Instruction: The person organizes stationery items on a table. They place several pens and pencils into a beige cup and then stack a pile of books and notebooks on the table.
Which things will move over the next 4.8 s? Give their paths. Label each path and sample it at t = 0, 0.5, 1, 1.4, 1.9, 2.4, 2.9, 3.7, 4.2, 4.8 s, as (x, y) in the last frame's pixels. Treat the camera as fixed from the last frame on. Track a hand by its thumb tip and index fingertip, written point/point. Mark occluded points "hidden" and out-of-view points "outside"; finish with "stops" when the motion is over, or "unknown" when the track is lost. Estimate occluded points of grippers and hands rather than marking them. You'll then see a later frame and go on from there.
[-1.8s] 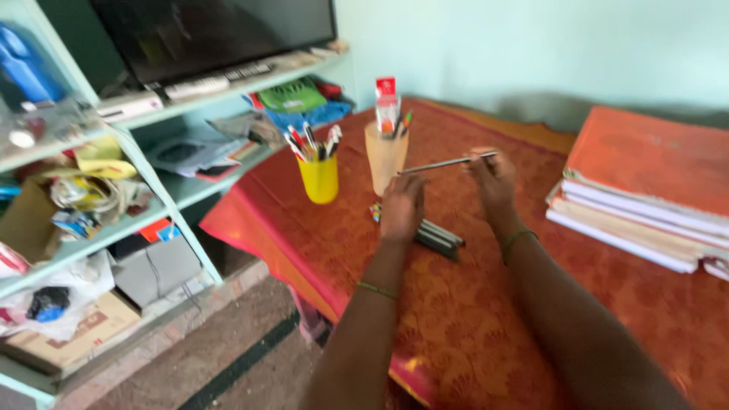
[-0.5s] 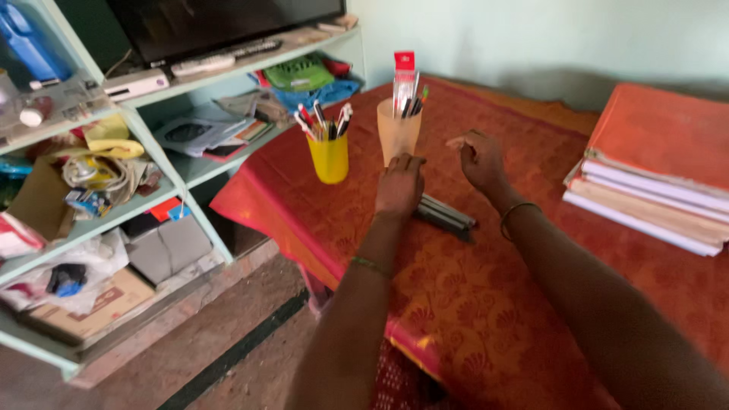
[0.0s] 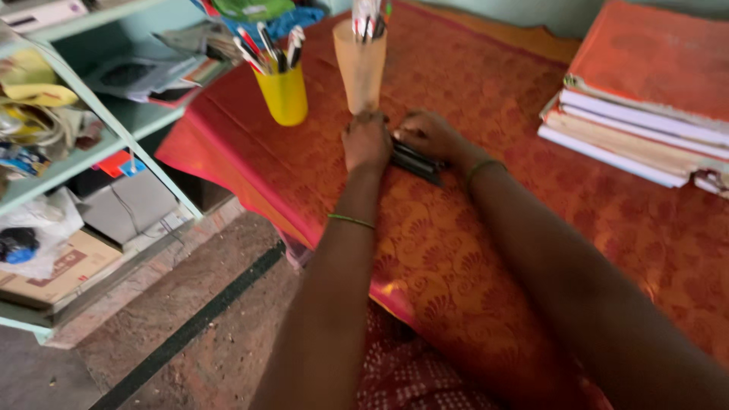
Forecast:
silver-white pencil: (408, 149) (408, 129) (438, 106) (437, 101) (442, 74) outside (371, 13) hidden hidden hidden
black and silver striped pencil: hidden hidden hidden hidden hidden (404, 155) (404, 155) (404, 155) (404, 155) (410, 127)
left hand: (382, 125)/(380, 121) (384, 129)/(380, 120) (392, 127)/(393, 122) (397, 115)/(398, 109) (427, 124)/(419, 109) (380, 45)/(378, 34) (350, 87)/(337, 44) (369, 135)/(356, 120) (387, 134)/(380, 127) (391, 123)/(375, 103)
right hand: (398, 135)/(415, 139) (410, 134)/(414, 131) (441, 103)/(438, 88) (444, 89)/(459, 57) (435, 96)/(468, 42) outside outside (394, 135)/(395, 133) (404, 138)/(404, 135) (416, 130)/(412, 124)

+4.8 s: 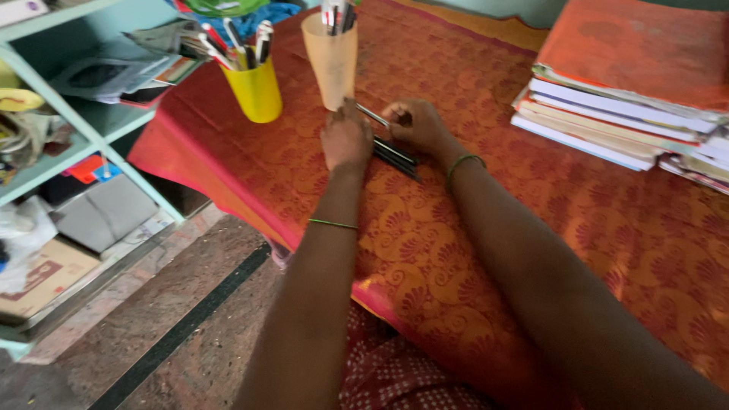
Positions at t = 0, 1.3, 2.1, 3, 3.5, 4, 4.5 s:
black and silver striped pencil: (385, 123) (354, 105) outside (341, 31) hidden hidden hidden
left hand: (365, 119)/(348, 99) (358, 110)/(345, 95) (339, 31)/(334, 3) (307, 84)/(303, 41) (321, 107)/(301, 84) (348, 130)/(338, 106) (347, 123)/(346, 118)
right hand: (390, 126)/(386, 120) (379, 106)/(376, 110) outside (343, 3)/(343, 3) (385, 43)/(380, 42) (369, 133)/(368, 129) (371, 131)/(373, 127)

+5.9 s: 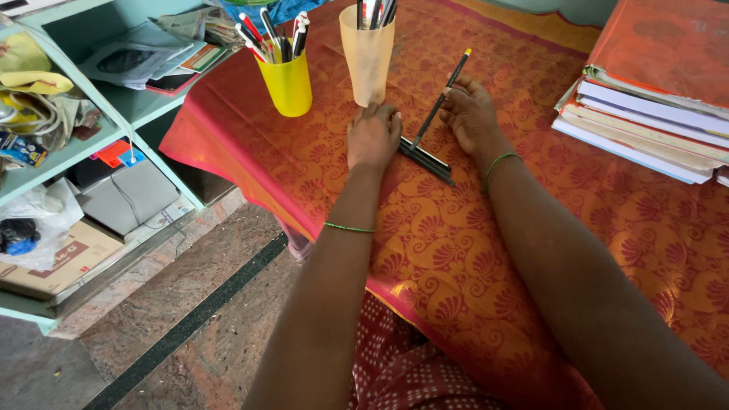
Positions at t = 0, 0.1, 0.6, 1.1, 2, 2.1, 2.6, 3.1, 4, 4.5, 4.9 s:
black pencil with yellow end: (441, 100) (442, 98) (434, 101) (438, 94) outside outside (379, 3) stops
left hand: (397, 115)/(393, 112) (398, 115)/(393, 114) (403, 115)/(398, 116) (408, 124)/(403, 125) (366, 56)/(333, 20) (369, 61)/(340, 24) (366, 74)/(351, 20) (378, 56)/(364, 14) (382, 101)/(375, 65) (382, 121)/(370, 109) (381, 125)/(369, 108)
right hand: (447, 89)/(452, 83) (445, 88)/(454, 84) (442, 91)/(467, 57) (444, 94)/(476, 61) outside outside outside (419, 27)/outside (429, 82)/(421, 77) (417, 119)/(412, 114) (403, 139)/(401, 137)

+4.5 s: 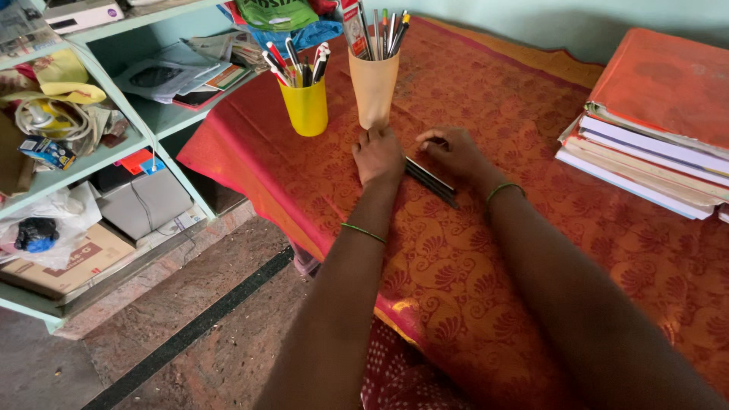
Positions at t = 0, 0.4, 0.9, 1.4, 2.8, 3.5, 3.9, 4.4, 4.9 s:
silver-white pencil: (423, 170) (423, 170) (427, 172) (414, 153) (462, 49) (385, 53) hidden hidden hidden
left hand: (392, 145)/(382, 134) (392, 149)/(382, 133) (393, 149)/(386, 130) (390, 147)/(388, 131) (416, 97)/(417, 70) (369, 111)/(354, 60) (378, 127)/(372, 84) (392, 147)/(386, 133) (390, 145)/(388, 135)
right hand: (426, 145)/(421, 139) (412, 163)/(410, 161) (417, 163)/(414, 158) (417, 162)/(416, 157) (466, 46)/outside (392, 36)/(385, 23) (428, 58)/(424, 48) (408, 156)/(412, 156) (400, 167)/(407, 160)

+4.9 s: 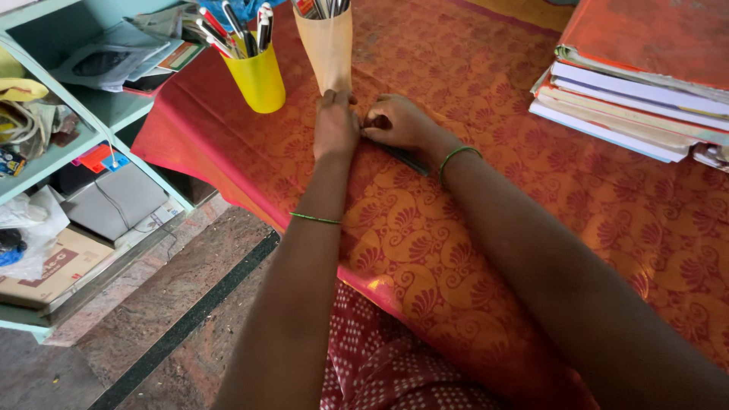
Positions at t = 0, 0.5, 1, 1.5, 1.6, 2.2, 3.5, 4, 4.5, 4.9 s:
black pencil with yellow end: (393, 149) (379, 125) (385, 111) (402, 104) (400, 97) outside outside stops
black pencil with blue end: (395, 154) (395, 154) (395, 154) (395, 154) (395, 154) (395, 154) hidden (376, 127) (387, 114) (397, 118)
left hand: (353, 112)/(351, 101) (355, 105)/(353, 98) (352, 99)/(346, 93) (343, 98)/(341, 91) (338, 95)/(334, 84) (323, 50)/(294, 11) (370, 128)/(341, 97) (347, 117)/(337, 101) (361, 113)/(356, 91) (361, 107)/(361, 73)
right hand: (366, 135)/(373, 127) (368, 134)/(371, 120) (374, 105)/(369, 90) (399, 71)/(421, 26) (405, 63)/(443, 7) outside (367, 132)/(373, 124) (376, 129)/(371, 113) (385, 111)/(381, 96) (383, 100)/(379, 89)

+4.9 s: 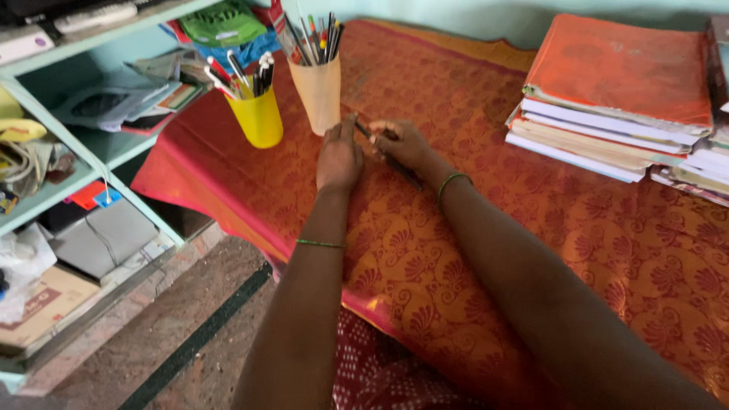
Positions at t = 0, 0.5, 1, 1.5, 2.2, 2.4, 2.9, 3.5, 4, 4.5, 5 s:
black pencil with blue end: (385, 153) (377, 129) (378, 46) (312, 43) (302, 54) hidden hidden hidden hidden hidden hidden
yellow cup of pens: (257, 118) (257, 118) (257, 118) (257, 118) (257, 118) (257, 118) (249, 106) (271, 81) (268, 70) stops
tall beige cup: (318, 95) (318, 95) (318, 95) (318, 95) (318, 95) (318, 95) (318, 95) (318, 95) (318, 95) (315, 97) (242, 91)
left hand: (353, 144)/(352, 114) (339, 134)/(331, 110) (332, 131)/(285, 114) (326, 131)/(296, 112) (316, 130)/(290, 114) (298, 124)/(259, 117) (278, 115)/(227, 100) (293, 90)/(252, 78) (278, 75)/(219, 63) (344, 116)/(288, 81) (278, 104)/(223, 84)
right hand: (372, 138)/(368, 128) (375, 115)/(368, 100) (390, 43)/outside (316, 27)/(311, 0) (325, 45)/(317, 14) (381, 80)/(381, 78) (366, 117)/(368, 115) (371, 123)/(368, 120) (371, 120)/(369, 117) stops

